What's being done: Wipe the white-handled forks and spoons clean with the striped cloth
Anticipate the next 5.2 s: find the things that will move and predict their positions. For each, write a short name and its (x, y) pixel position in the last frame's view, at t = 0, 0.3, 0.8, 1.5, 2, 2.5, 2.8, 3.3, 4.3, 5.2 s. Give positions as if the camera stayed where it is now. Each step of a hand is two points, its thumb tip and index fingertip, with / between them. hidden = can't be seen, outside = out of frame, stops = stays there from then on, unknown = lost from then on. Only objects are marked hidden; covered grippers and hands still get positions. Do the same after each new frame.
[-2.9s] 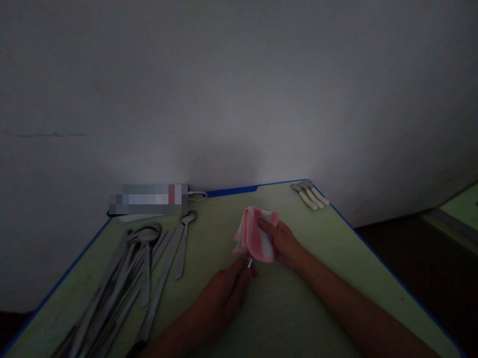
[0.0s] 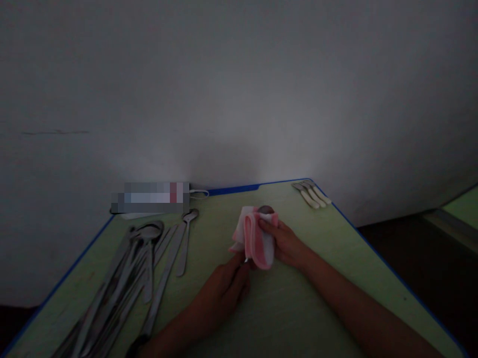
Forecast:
pink and white striped cloth: (255, 236) (255, 236) (255, 233) (262, 232) (262, 226) (260, 228) (262, 232) (263, 239) (260, 241) (259, 243)
metal spoon: (246, 260) (246, 260) (248, 258) (250, 257) (248, 252) (246, 250) (245, 252) (246, 257) stops
left hand: (250, 267)/(252, 276) (252, 268)/(253, 278) (251, 268)/(253, 278) (249, 270)/(256, 275) (247, 263)/(255, 271) (245, 256)/(254, 259) (240, 255)/(246, 252) (252, 271)/(261, 273) (255, 275)/(261, 272) (250, 265)/(242, 233)
right hand: (260, 223)/(255, 221) (260, 223)/(255, 222) (265, 217)/(259, 223) (263, 223)/(258, 217) (278, 207)/(266, 210) (271, 217)/(265, 217) (268, 225)/(265, 221) (268, 230)/(264, 224) (265, 230)/(261, 225) (259, 233)/(256, 227)

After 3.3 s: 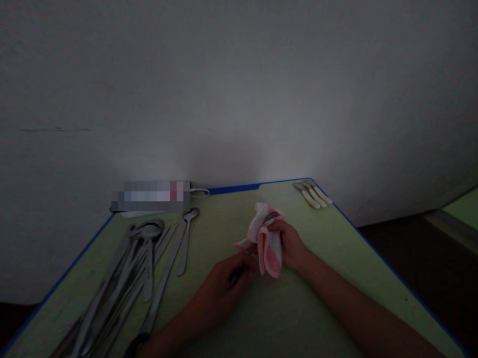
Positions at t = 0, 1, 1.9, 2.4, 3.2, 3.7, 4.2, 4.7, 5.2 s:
pink and white striped cloth: (264, 239) (261, 240) (260, 242) (259, 245) (262, 249) (262, 249) (260, 240) stops
metal spoon: (246, 257) (247, 259) (247, 260) (247, 262) (245, 266) (245, 267) (247, 258) (249, 253) (242, 245)
left hand: (253, 271)/(262, 273) (256, 275)/(262, 272) (251, 265)/(243, 232) (253, 265)/(248, 239) (248, 260)/(247, 244) (248, 257)/(247, 243) (243, 258)/(241, 238) (246, 260)/(239, 238) (240, 249)/(241, 238)
right hand: (269, 230)/(265, 224) (266, 230)/(262, 224) (260, 233)/(257, 226) (260, 235)/(257, 228) (264, 243)/(258, 234) (263, 242)/(257, 231) (271, 233)/(263, 227) (270, 218)/(266, 221) (272, 221)/(262, 216)

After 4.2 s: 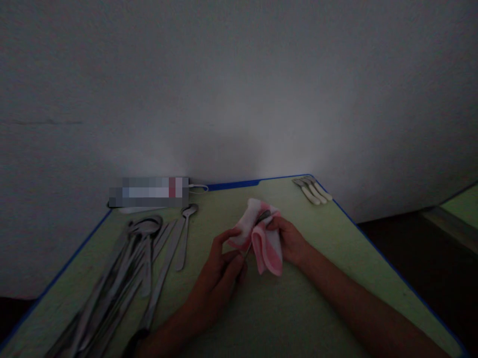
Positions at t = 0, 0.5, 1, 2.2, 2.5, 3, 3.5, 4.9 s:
pink and white striped cloth: (259, 236) (262, 231) (261, 234) (265, 223) (264, 224) (251, 230) (253, 230) (255, 228)
metal spoon: (246, 254) (248, 249) (241, 241) (243, 237) (243, 235) (237, 237) (240, 242) (242, 244)
left hand: (242, 254)/(240, 234) (245, 256)/(238, 234) (238, 244)/(240, 234) (241, 251)/(243, 239) (241, 248)/(243, 235) (238, 243)/(241, 233) (243, 250)/(249, 244) (240, 258)/(246, 263)
right hand: (270, 229)/(262, 223) (269, 214)/(265, 217) (272, 217)/(261, 212) (280, 205)/(262, 208) (278, 204)/(262, 207) (262, 218)/(258, 218) (259, 222)/(255, 221) (260, 218)/(257, 220)

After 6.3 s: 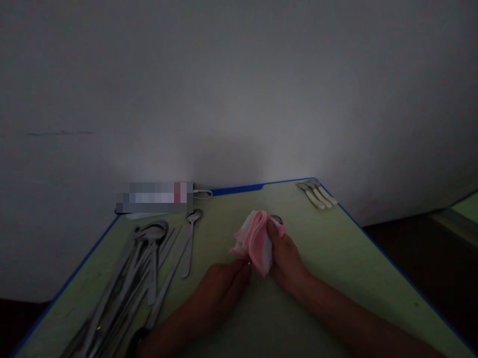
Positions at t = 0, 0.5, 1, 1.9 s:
pink and white striped cloth: (255, 240) (264, 233) (259, 237) (260, 237)
right hand: (272, 222)/(261, 226) (269, 221)/(264, 214) (274, 220)/(265, 229) (273, 221)/(265, 230)

